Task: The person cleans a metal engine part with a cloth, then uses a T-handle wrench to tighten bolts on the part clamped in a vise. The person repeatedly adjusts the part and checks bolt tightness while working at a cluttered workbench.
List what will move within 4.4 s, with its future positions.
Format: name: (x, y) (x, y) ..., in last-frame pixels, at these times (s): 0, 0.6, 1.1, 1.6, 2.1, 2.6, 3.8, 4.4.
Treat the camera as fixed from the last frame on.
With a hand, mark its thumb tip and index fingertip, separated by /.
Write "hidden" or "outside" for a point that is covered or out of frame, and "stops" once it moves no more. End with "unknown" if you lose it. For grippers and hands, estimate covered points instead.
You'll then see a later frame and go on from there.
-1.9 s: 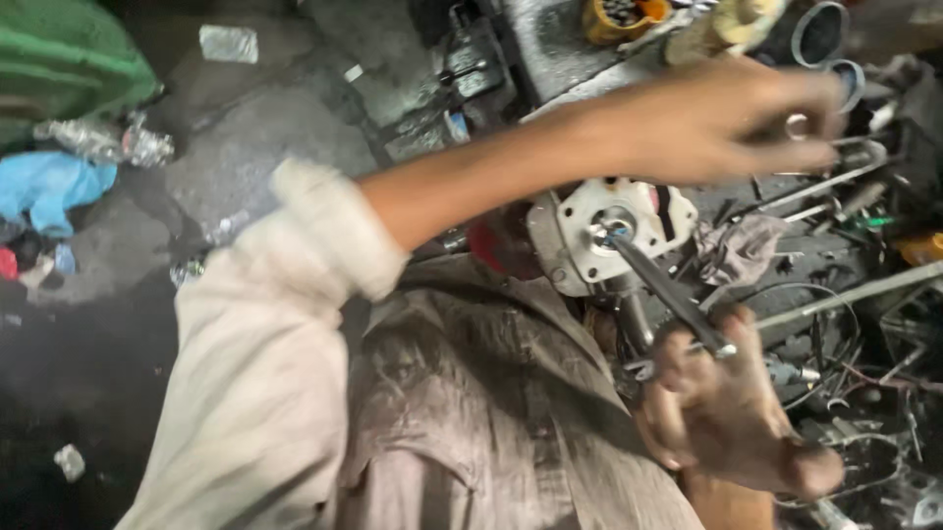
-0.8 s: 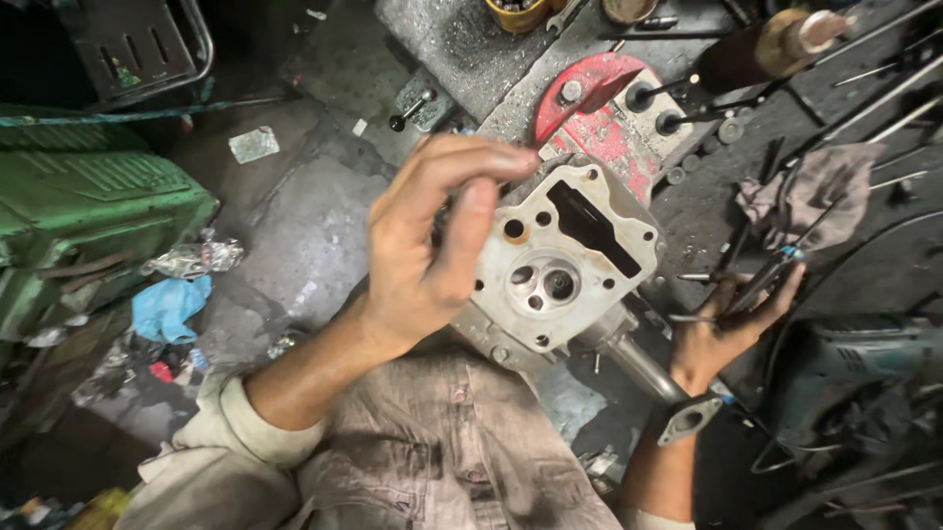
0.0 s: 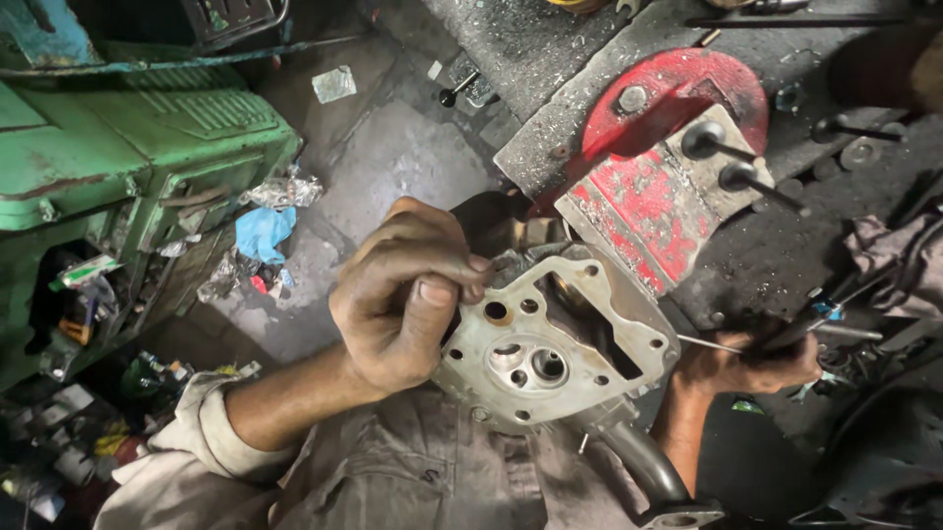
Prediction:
T-handle wrench: (790, 334) (788, 328) (897, 399) (611, 485) (565, 412) (563, 360) (534, 393) (595, 465)
left hand: (443, 282)/(468, 266) (452, 291)/(476, 272) (424, 242)/(445, 238) (461, 277)/(469, 199) (482, 308)/(511, 210) (479, 325)/(513, 218) outside/(476, 491) outside
right hand: (774, 320)/(801, 328) (766, 316)/(801, 321) (836, 380)/(911, 370) (669, 515)/(606, 446) (669, 466)/(591, 389) (633, 449)/(621, 375) (640, 527)/(595, 362) (646, 463)/(643, 404)

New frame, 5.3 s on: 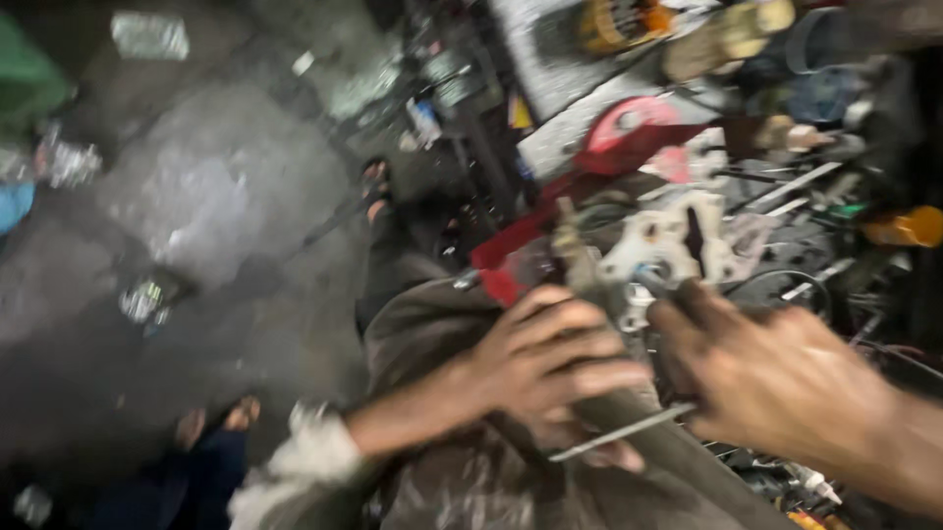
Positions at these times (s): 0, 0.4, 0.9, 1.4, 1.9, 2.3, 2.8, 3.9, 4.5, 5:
T-handle wrench: (670, 324) (687, 343) outside (792, 274) (790, 222) stops
pinkish-grey cloth rag: (748, 240) (748, 240) (748, 240) (748, 240) (731, 243) (899, 350) (706, 304) (754, 290) (708, 298) (714, 361)
left hand: (629, 459)/(636, 367) (846, 295)/(801, 260) (845, 202)/(822, 181) (508, 238)/(512, 228) (478, 241)/(482, 239) (499, 217)/(502, 214) (468, 215)/(476, 212) (447, 228)/(455, 229) stops
right hand: (676, 381)/(667, 297) (748, 303)/(694, 294) outside/(876, 490) (731, 249)/(724, 240) (716, 238)/(766, 235) (878, 324)/(885, 309) (669, 326)/(651, 280) (745, 299)/(727, 254) (695, 321)/(690, 264) (675, 320)/(649, 265)

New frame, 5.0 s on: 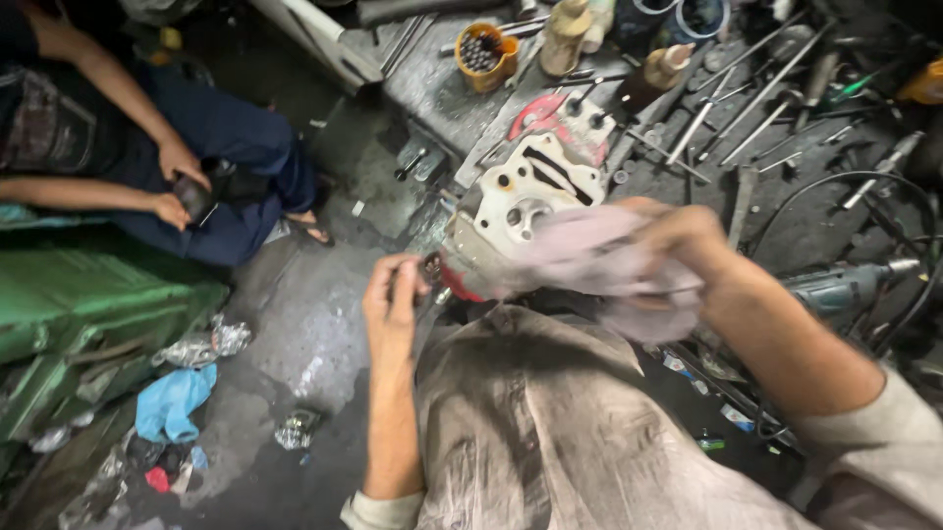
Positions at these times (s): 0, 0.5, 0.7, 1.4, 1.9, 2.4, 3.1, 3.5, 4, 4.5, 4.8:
pinkish-grey cloth rag: (604, 262) (735, 212) stops
dark engine valve: (600, 118) (600, 118) (600, 118) (661, 184) (557, 194) (526, 212) stops
left hand: (407, 266)/(417, 265) (402, 260)/(413, 259) (392, 266)/(403, 264) (489, 184)/(465, 132) (393, 185)/(381, 159) (480, 199)/(465, 159) (481, 197)/(472, 160) (479, 197)/(468, 146) (482, 199)/(472, 142) (480, 200)/(468, 146) (479, 198)/(465, 146)
right hand: (607, 253)/(570, 218) (622, 130)/(649, 84) (644, 102)/(664, 93) (676, 230)/(672, 107) (565, 201)/(596, 190) (541, 218)/(565, 221) (533, 263)/(528, 224) (535, 260)/(523, 219) (539, 257)/(532, 219) stops

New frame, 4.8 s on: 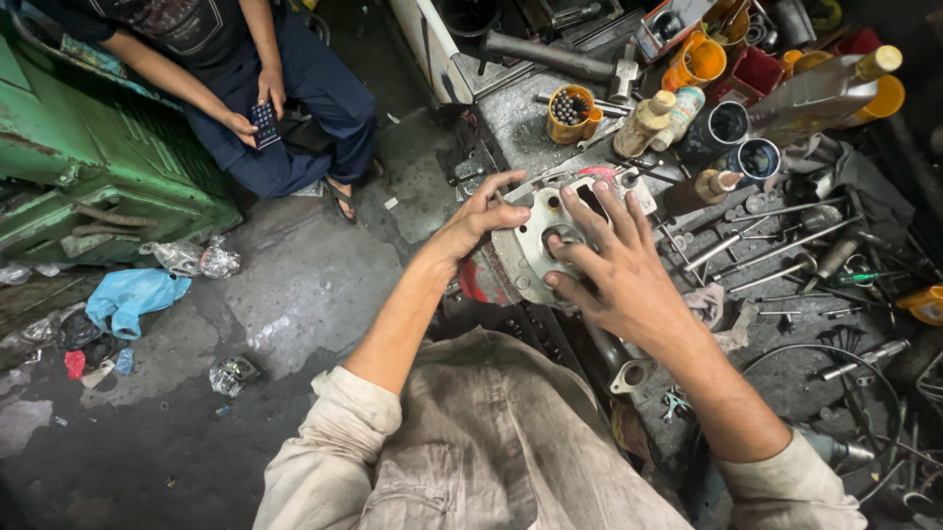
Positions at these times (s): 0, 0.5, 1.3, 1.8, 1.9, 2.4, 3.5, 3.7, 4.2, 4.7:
right hand: (552, 282)/(556, 251) (555, 278)/(556, 250) (564, 270)/(557, 242) (564, 265)/(559, 238) (565, 271)/(559, 240) (563, 263)/(559, 237) (567, 278)/(561, 246) (563, 273)/(559, 244) (566, 273)/(557, 241) (574, 271)/(563, 240)

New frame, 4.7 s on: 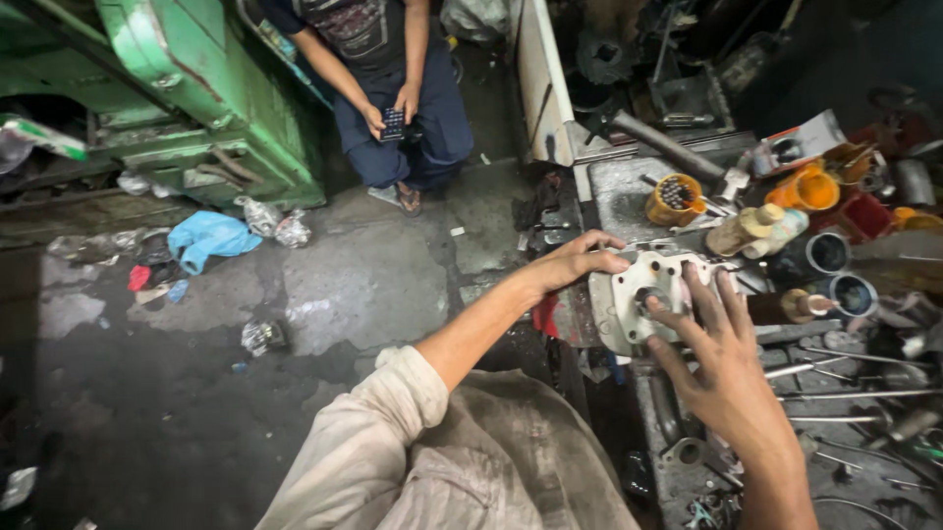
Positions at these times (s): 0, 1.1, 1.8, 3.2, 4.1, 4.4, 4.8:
right hand: (651, 341)/(650, 308) (644, 338)/(646, 309) (643, 336)/(645, 303) (657, 319)/(658, 291) (642, 348)/(661, 292) (672, 337)/(717, 284) (677, 336)/(709, 285)

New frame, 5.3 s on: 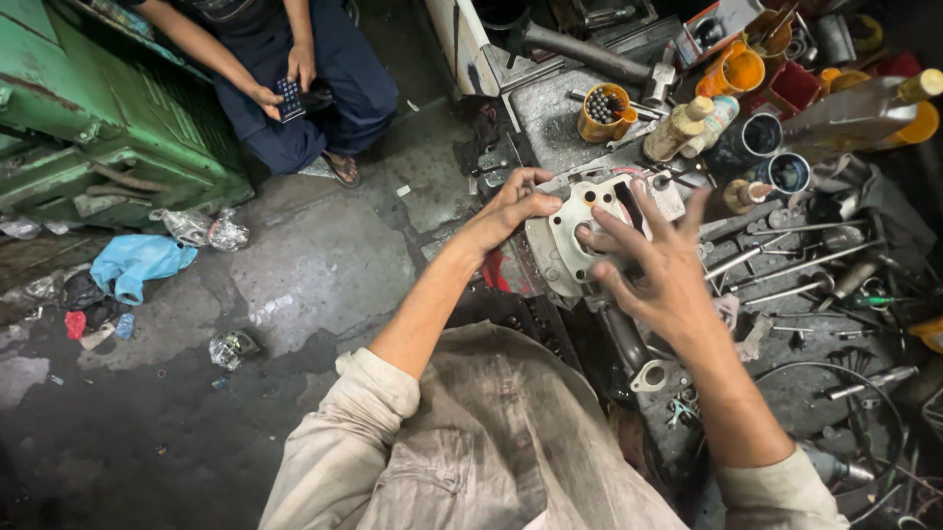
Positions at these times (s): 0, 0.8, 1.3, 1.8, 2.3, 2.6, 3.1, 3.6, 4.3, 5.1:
dark engine valve: (585, 234) (600, 245) (587, 237) (595, 244) (588, 233) (589, 232) (790, 216) (691, 190) hidden hidden
left hand: (553, 206)/(555, 180) (547, 209)/(546, 178) (549, 209)/(549, 177) (547, 206)/(549, 179) (541, 205)/(549, 177) (538, 205)/(551, 176) (501, 190)/(514, 181) (415, 278)/(421, 278) (394, 367)/(406, 356) (383, 371)/(380, 364)
right hand: (612, 271)/(615, 207) (632, 262)/(623, 178) (613, 277)/(596, 199) (648, 283)/(617, 222) (584, 258)/(582, 205) (624, 259)/(623, 212) (787, 222)/(787, 200) (686, 198)/(700, 178) (722, 223)/(726, 216) (731, 188)/(735, 183)

